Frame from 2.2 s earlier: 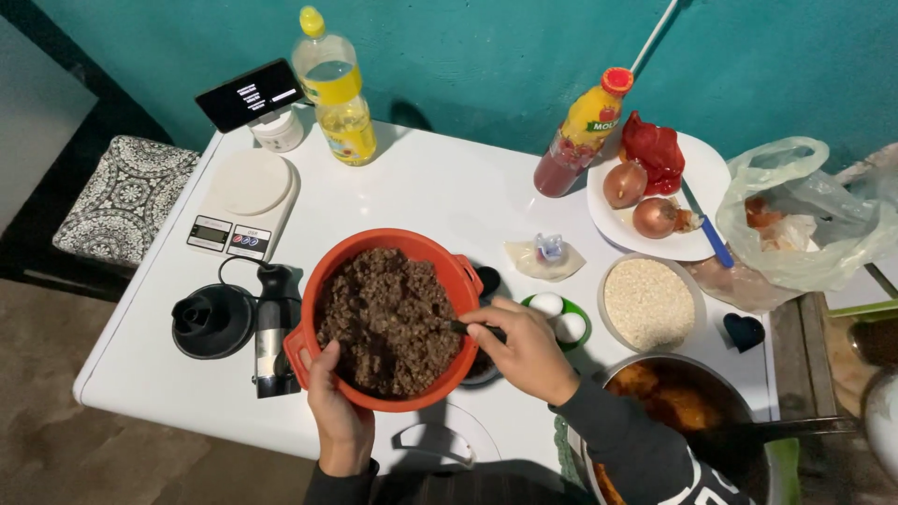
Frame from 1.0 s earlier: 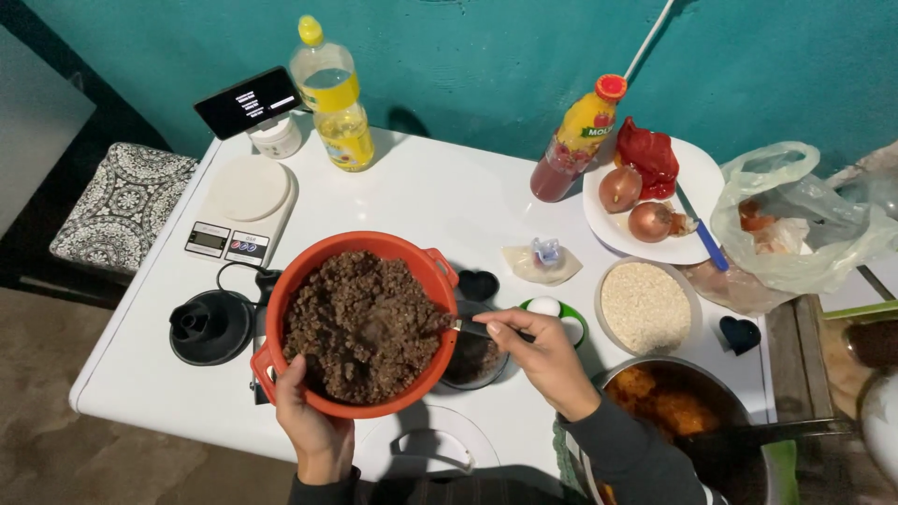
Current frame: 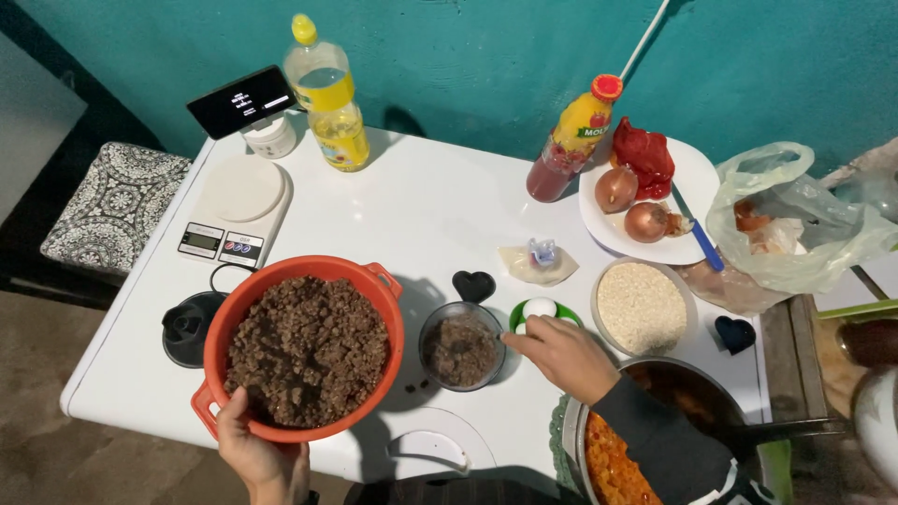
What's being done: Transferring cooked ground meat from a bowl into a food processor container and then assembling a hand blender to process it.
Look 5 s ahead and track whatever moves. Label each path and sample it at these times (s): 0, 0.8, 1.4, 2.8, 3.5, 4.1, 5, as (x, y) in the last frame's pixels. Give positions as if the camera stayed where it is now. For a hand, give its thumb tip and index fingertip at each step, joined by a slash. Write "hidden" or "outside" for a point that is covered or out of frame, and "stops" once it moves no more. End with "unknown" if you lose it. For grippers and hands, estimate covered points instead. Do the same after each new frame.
orange colander of cooked ground meat: (305, 348) (315, 340) (353, 340) (370, 343) (317, 350) (316, 344) (362, 341)
black-handled spoon: (498, 338) (499, 348) (447, 317) (472, 342) (500, 374) (465, 379) (454, 369)
left hand: (238, 391)/(244, 355) (249, 383)/(261, 351) (288, 381)/(293, 344) (303, 378)/(309, 341) (247, 394)/(255, 356) (243, 392)/(256, 352) (304, 381)/(299, 342)
right hand: (525, 352)/(509, 337) (533, 377)/(515, 342) (475, 356)/(459, 321) (507, 353)/(491, 338) (522, 390)/(513, 370) (493, 414)/(479, 381) (475, 387)/(471, 362)

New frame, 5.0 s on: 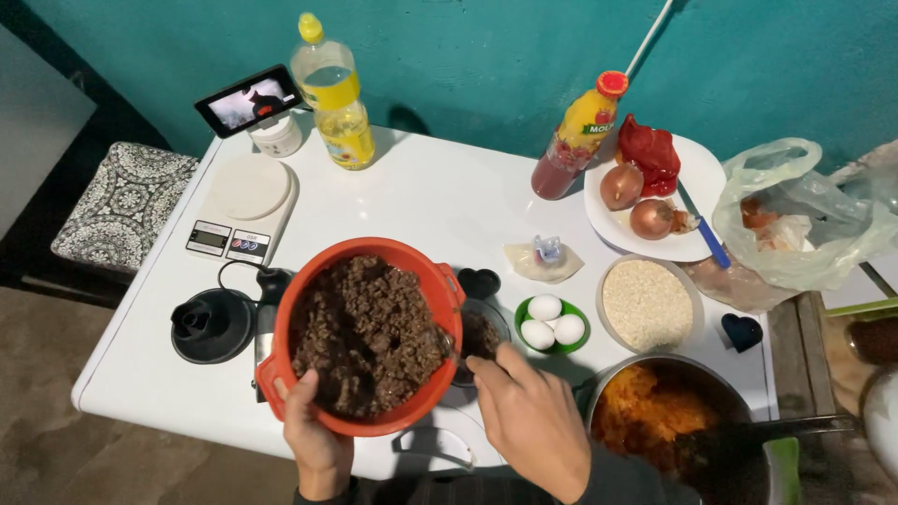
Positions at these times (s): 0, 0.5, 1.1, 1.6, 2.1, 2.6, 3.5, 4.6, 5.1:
orange colander of cooked ground meat: (366, 335) (385, 332) (357, 340) (305, 355) (313, 354) (318, 361) (311, 358) (388, 341) (402, 325)
black-handled spoon: (459, 362) (454, 360) (500, 341) (508, 353) (507, 361) (499, 357) (469, 368) (467, 351) (471, 318)
left hand: (310, 374)/(304, 336) (328, 370)/(321, 335) (295, 376)/(301, 342) (240, 400)/(247, 364) (245, 400)/(257, 364) (247, 404)/(257, 365) (243, 406)/(255, 369) (316, 377)/(325, 343) (328, 352)/(344, 322)
right hand: (479, 380)/(475, 355) (479, 366)/(468, 355) (531, 353)/(517, 337) (527, 372)/(524, 349) (526, 385)/(518, 357) (521, 381)/(512, 357) (493, 410)/(475, 379) (473, 362)/(473, 345) (488, 326)/(481, 300)

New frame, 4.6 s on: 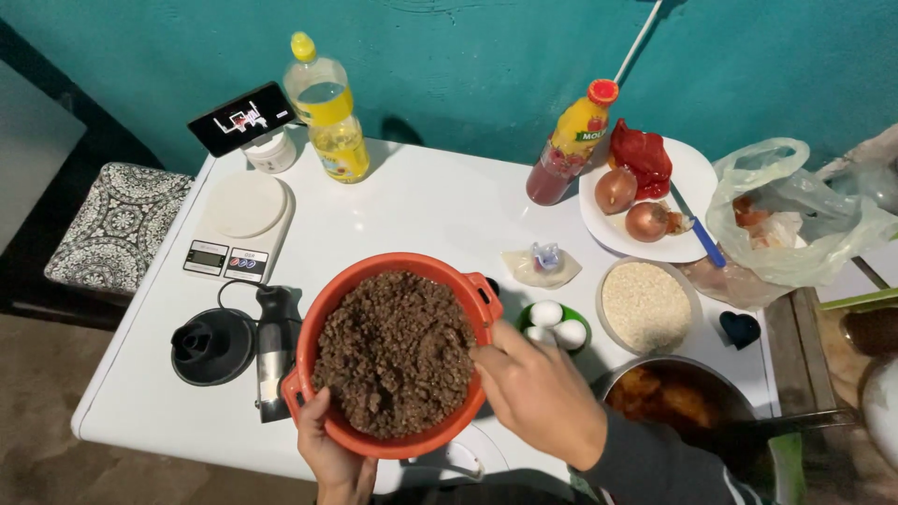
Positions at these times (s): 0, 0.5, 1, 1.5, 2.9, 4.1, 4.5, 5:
orange colander of cooked ground meat: (393, 355) (406, 340) (390, 289) (427, 209) (432, 220) stops
black-handled spoon: (470, 359) (473, 326) (464, 281) (485, 208) stops
black chopper lid: (212, 346) (212, 346) (212, 346) (212, 346) (212, 346) (212, 346) (212, 346) (156, 344)
left hand: (322, 394)/(329, 358) (333, 367)/(347, 336) (320, 311)/(337, 287) (382, 227)/(393, 217) (422, 341)/(363, 280) (403, 372)/(376, 344) (227, 385)/(184, 367) (182, 331)/(123, 334)
right hand: (480, 374)/(478, 356) (493, 336)/(484, 310) (487, 305)/(509, 243) (580, 334)/(596, 294) (515, 434)/(509, 391) (515, 392)/(517, 337) (533, 401)/(544, 351) (543, 409)/(554, 356)

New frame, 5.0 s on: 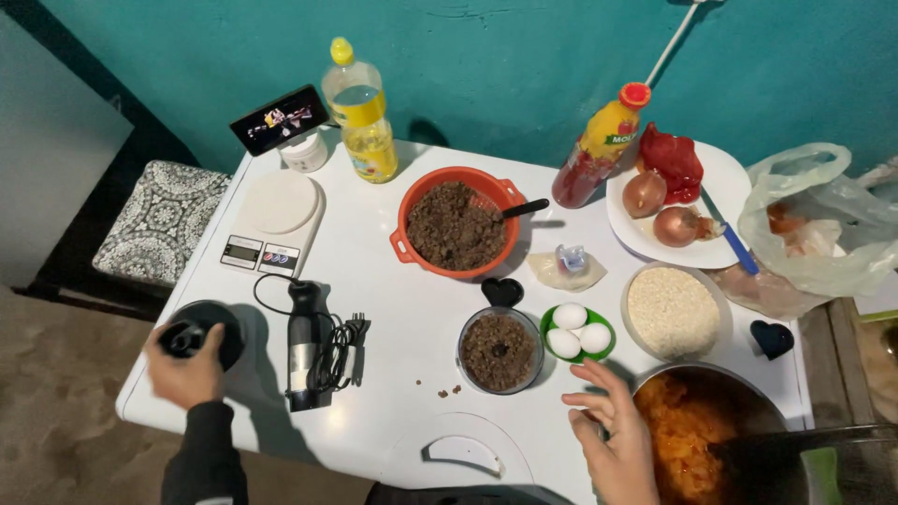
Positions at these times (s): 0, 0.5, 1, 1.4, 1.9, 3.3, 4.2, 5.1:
black chopper lid: (199, 338) (506, 354) (516, 345) (511, 347) (504, 348) (500, 351) (496, 348) (507, 351)
left hand: (221, 326)/(168, 327) (517, 372)/(502, 325) (535, 370)/(509, 315) (521, 394)/(478, 305) (526, 402)/(442, 314) (523, 409)/(451, 312) (525, 397)/(452, 316) (331, 343)/(295, 340)
right hand: (571, 414)/(584, 361) (555, 384)/(570, 327) (505, 404)/(530, 315) (514, 398)/(529, 306) (497, 366)/(500, 321) (521, 373)/(491, 342) (477, 353)/(501, 320) (447, 460)/(445, 403)

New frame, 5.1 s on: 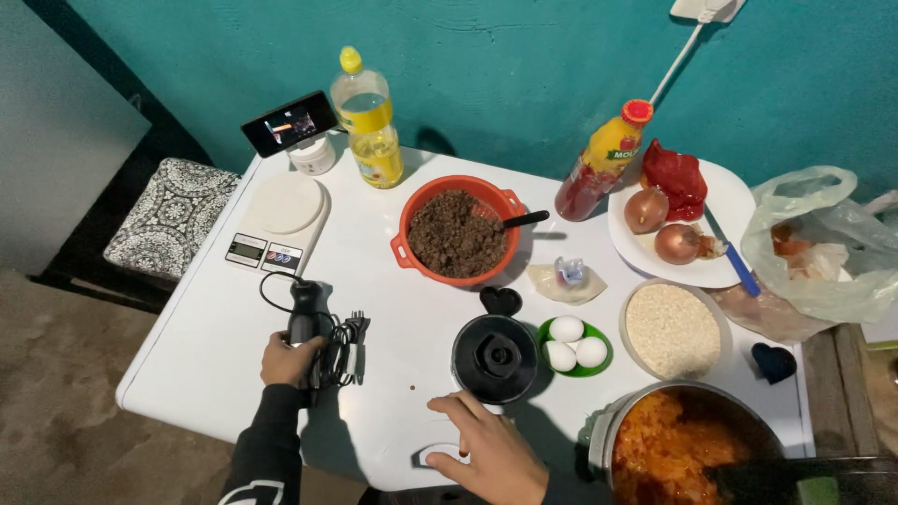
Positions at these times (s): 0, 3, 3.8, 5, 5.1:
corded hand blender motor unit: (303, 341) (493, 330) (495, 309) (510, 343) (514, 344)
left hand: (325, 343)/(290, 339) (512, 370)/(511, 314) (527, 354)/(491, 278) (539, 354)/(478, 315) (540, 357)/(486, 308)

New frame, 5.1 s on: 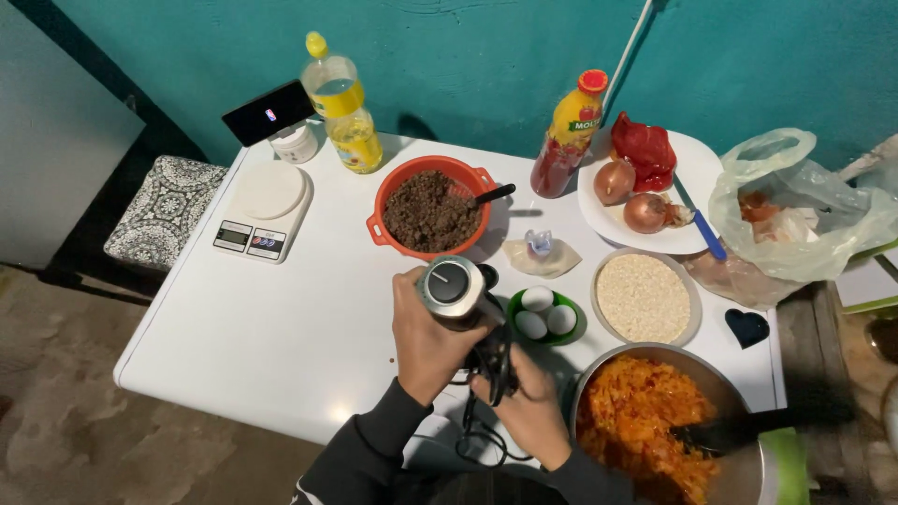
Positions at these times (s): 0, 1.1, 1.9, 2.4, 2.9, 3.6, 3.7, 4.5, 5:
corded hand blender motor unit: (459, 302) (475, 284) (481, 297) (483, 292) (479, 297) (502, 301) (508, 311) (474, 318) (475, 309)
left hand: (492, 317)/(438, 272) (474, 319)/(473, 242) (442, 346)/(449, 270) (455, 329)/(475, 262) (454, 332)/(471, 272) (511, 337)/(495, 280) (521, 341)/(501, 286) (520, 335)/(502, 301) (517, 331)/(499, 314)
right hand: (475, 375)/(484, 356) (454, 326)/(467, 296) (461, 341)/(494, 282) (461, 337)/(484, 294) (459, 338)/(482, 303) (516, 430)/(520, 411) (523, 420)/(528, 399) (546, 393)/(533, 385) (527, 368)/(525, 351)

